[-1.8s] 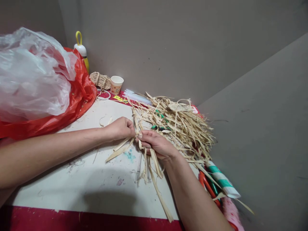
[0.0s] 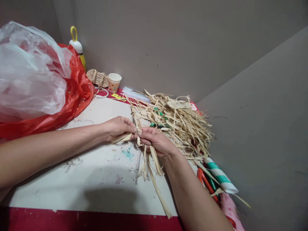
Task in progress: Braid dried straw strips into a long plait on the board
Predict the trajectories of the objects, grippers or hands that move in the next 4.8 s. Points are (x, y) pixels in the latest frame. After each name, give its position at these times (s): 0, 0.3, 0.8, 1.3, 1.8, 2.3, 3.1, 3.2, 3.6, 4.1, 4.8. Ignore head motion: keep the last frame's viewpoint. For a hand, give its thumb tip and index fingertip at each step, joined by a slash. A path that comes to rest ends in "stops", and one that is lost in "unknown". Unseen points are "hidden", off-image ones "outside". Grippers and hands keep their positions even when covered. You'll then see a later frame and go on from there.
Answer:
long wide straw strip: (159, 195) (159, 195) (159, 195) (159, 195) (159, 195) (159, 195) (159, 195) (159, 195) (159, 195) (158, 198) (167, 184)
right hand: (137, 133)/(136, 137) (136, 134)/(137, 139) (134, 134)/(140, 141) (136, 135)/(141, 141) (134, 137)/(132, 147) (133, 137)/(133, 147) (136, 141)/(144, 154) (148, 123)/(155, 137) (155, 153)/(161, 161) (159, 171)/(164, 179) (193, 151)/(194, 159)

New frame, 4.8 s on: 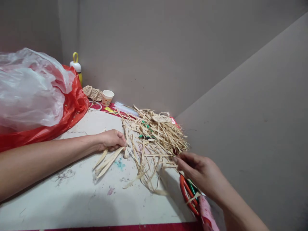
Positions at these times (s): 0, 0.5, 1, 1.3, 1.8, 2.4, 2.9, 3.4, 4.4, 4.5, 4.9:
long wide straw strip: (155, 190) (159, 200) (159, 200) (159, 200) (160, 201) (157, 197) (157, 197) (157, 197) hidden hidden hidden
long thin straw strip: hidden hidden hidden hidden hidden hidden hidden (163, 153) (144, 183) (141, 184) (139, 182)
right hand: (173, 159)/(175, 166) (162, 155)/(158, 155) (175, 181)/(162, 179) (145, 164)/(148, 169) (161, 165)/(162, 165) (170, 157)/(172, 164) (168, 142)/(162, 136) (166, 139)/(165, 143) (132, 146)/(132, 154) (133, 145)/(135, 154) (127, 146)/(130, 154)

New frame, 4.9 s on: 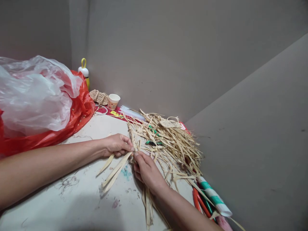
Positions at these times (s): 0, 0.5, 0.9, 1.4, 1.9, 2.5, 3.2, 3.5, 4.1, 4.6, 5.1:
long thin straw strip: (147, 196) (140, 196) (134, 196) (141, 189) (141, 187) (142, 187) (140, 188) (141, 189) (135, 191) (115, 185) (156, 183)

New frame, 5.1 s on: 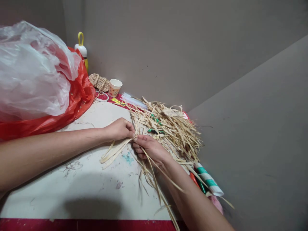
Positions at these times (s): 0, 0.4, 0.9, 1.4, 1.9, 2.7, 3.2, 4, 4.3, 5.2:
long thin straw strip: (159, 168) (163, 170) (153, 174) (168, 167) (167, 171) (163, 174) (156, 177) (155, 177) (164, 174) hidden
left hand: (135, 137)/(134, 137) (137, 136)/(134, 136) (132, 138)/(133, 143) (135, 147)/(138, 148) (138, 143)/(137, 146) (136, 144)/(132, 150) (138, 142)/(132, 147) (137, 141)/(131, 146) (137, 141)/(136, 149) (138, 140)/(133, 145)
right hand: (132, 140)/(136, 142) (136, 140)/(139, 146) (134, 138)/(133, 143) (136, 140)/(142, 145) (137, 141)/(142, 145) (136, 140)/(136, 148) (136, 142)/(135, 148) (138, 143)/(138, 150) (140, 142)/(141, 148) (134, 147)/(134, 152)

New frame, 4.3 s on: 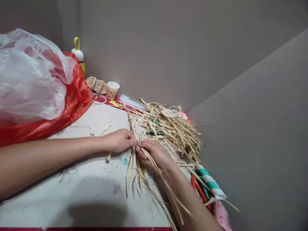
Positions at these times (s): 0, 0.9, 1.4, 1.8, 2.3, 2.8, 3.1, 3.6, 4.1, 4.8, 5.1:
left hand: (134, 143)/(133, 152) (135, 143)/(130, 147) (141, 139)/(135, 146) (139, 144)/(132, 150) (132, 150)/(133, 154) (134, 154)/(136, 161) (135, 153)/(136, 157) (135, 145)/(134, 151) (134, 146)/(131, 152) (134, 145)/(130, 151) (138, 146)/(130, 148)
right hand: (137, 145)/(138, 151) (131, 150)/(131, 155) (138, 137)/(136, 145) (136, 140)/(138, 150) (134, 143)/(136, 151) (134, 143)/(142, 152) (135, 146)/(141, 151) (135, 145)/(135, 151) (132, 147)/(133, 154) (137, 150)/(140, 162) (131, 155)/(135, 166)

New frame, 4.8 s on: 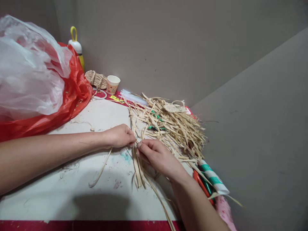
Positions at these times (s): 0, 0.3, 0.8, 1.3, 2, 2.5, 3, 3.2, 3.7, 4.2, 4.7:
straw plait with loose ends: (136, 143) (135, 143) (138, 139) (137, 139) (136, 145) (132, 146) (134, 150) (132, 151) (137, 142) (136, 144) (138, 144)
short straw piece: (106, 124) (106, 124) (106, 124) (106, 124) (106, 124) (106, 124) (113, 137) (116, 142) (123, 144) (130, 146) (121, 147)
left hand: (135, 141)/(131, 146) (138, 141)/(130, 143) (140, 140)/(132, 139) (137, 143)/(131, 144) (134, 150)/(136, 157) (134, 155)/(136, 162) (125, 167)/(122, 173) (114, 134)/(115, 138) (133, 141)/(133, 136) (128, 149)/(128, 154) (104, 135)/(108, 138)
right hand: (138, 146)/(141, 157) (132, 151)/(135, 162) (146, 136)/(148, 147) (136, 139)/(143, 148) (134, 142)/(138, 152) (130, 148)/(140, 157) (133, 149)/(131, 151) (133, 148)/(131, 151) (137, 143)/(140, 150) (136, 144)/(136, 151) (138, 144)/(138, 150)

